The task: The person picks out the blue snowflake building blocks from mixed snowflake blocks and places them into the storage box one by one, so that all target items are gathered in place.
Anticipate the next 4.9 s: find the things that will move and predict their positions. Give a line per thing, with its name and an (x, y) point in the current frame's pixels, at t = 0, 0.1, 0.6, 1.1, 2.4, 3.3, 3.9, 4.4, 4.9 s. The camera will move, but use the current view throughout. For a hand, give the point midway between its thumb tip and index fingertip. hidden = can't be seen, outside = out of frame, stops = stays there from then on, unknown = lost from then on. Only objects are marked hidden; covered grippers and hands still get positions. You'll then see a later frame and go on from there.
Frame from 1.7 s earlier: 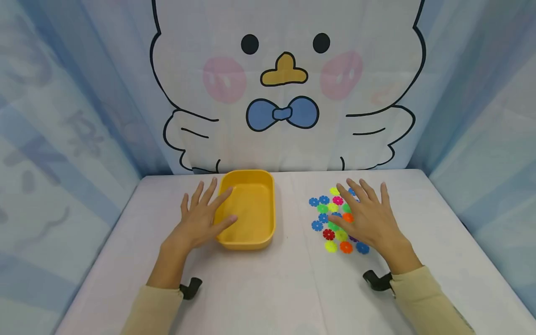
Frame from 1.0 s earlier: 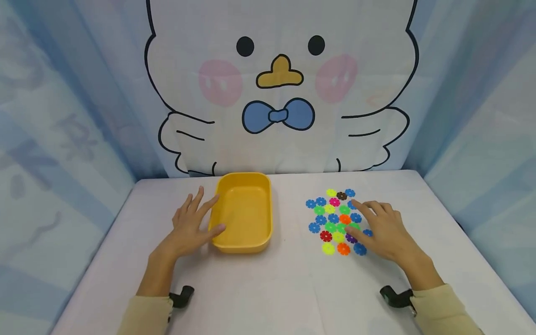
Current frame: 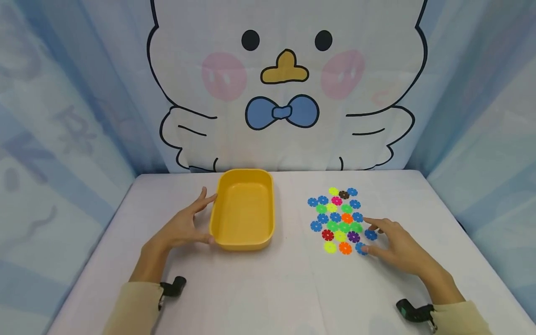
blue snowflake block: (362, 248) (362, 248) (362, 248) (362, 248) (363, 248) (358, 247) (340, 229) (323, 213) (313, 201)
left hand: (221, 215) (221, 216) (222, 214) (227, 213) (229, 207) (229, 211) stops
right hand: (362, 233) (362, 235) (363, 244) (360, 250) (356, 249) (352, 248) (337, 231) (321, 216) (309, 205)

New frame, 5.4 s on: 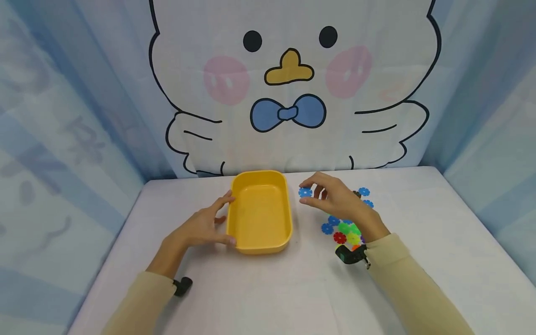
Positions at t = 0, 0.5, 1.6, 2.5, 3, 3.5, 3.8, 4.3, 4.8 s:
blue snowflake block: (305, 193) (291, 191) (263, 178) (248, 179) (245, 185) (243, 189) (243, 192) stops
right hand: (302, 196) (289, 193) (260, 182) (245, 181) (243, 186) (241, 189) stops

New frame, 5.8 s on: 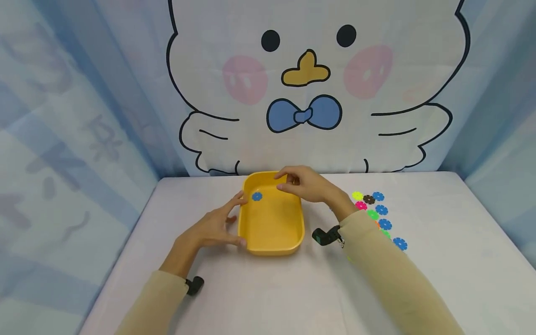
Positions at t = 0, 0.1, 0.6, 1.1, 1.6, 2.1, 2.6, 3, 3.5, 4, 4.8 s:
right hand: (277, 184) (278, 186) (291, 187) (317, 179) (347, 187) (373, 194) (394, 195) (405, 198) (413, 210) (409, 221) (400, 235)

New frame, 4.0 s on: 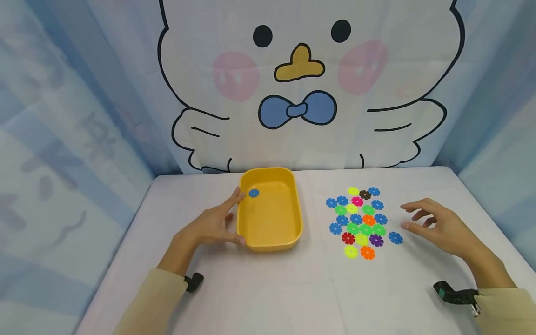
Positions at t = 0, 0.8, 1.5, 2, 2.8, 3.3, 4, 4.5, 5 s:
blue snowflake block: (395, 237) (395, 237) (394, 237) (396, 237) (399, 241) (397, 229) (380, 220) (362, 210) (345, 204)
right hand: (402, 217) (393, 231) (390, 236) (391, 237) (393, 242) (392, 230) (374, 223) (358, 211) (344, 206)

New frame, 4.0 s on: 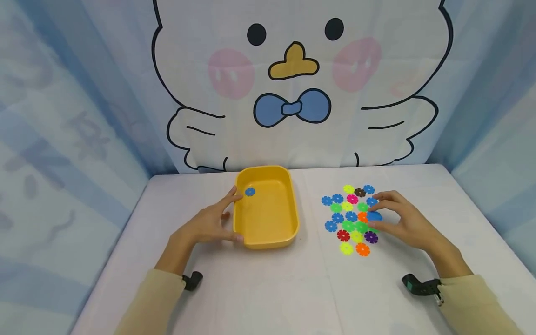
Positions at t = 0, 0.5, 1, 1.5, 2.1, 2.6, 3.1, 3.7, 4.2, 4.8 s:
blue snowflake block: (374, 217) (357, 206) (340, 201) (325, 195) (307, 186) (293, 180) (279, 178) (269, 173) (254, 175) (248, 181)
right hand: (369, 219) (353, 208) (339, 203) (323, 199) (304, 190) (292, 184) (276, 180) (266, 176) (253, 178) (247, 182)

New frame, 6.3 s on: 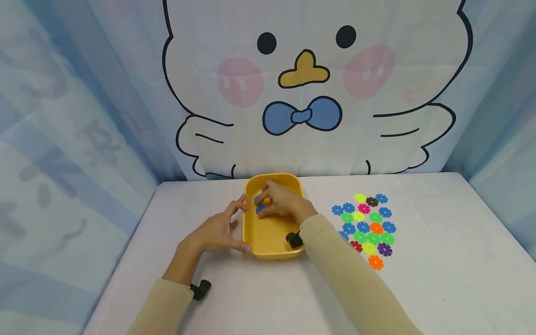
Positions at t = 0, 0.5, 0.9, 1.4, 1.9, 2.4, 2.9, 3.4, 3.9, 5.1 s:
right hand: (258, 210) (258, 206) (262, 208) (282, 207) (307, 205) (341, 205) (368, 211) (384, 217) (393, 222) (388, 225)

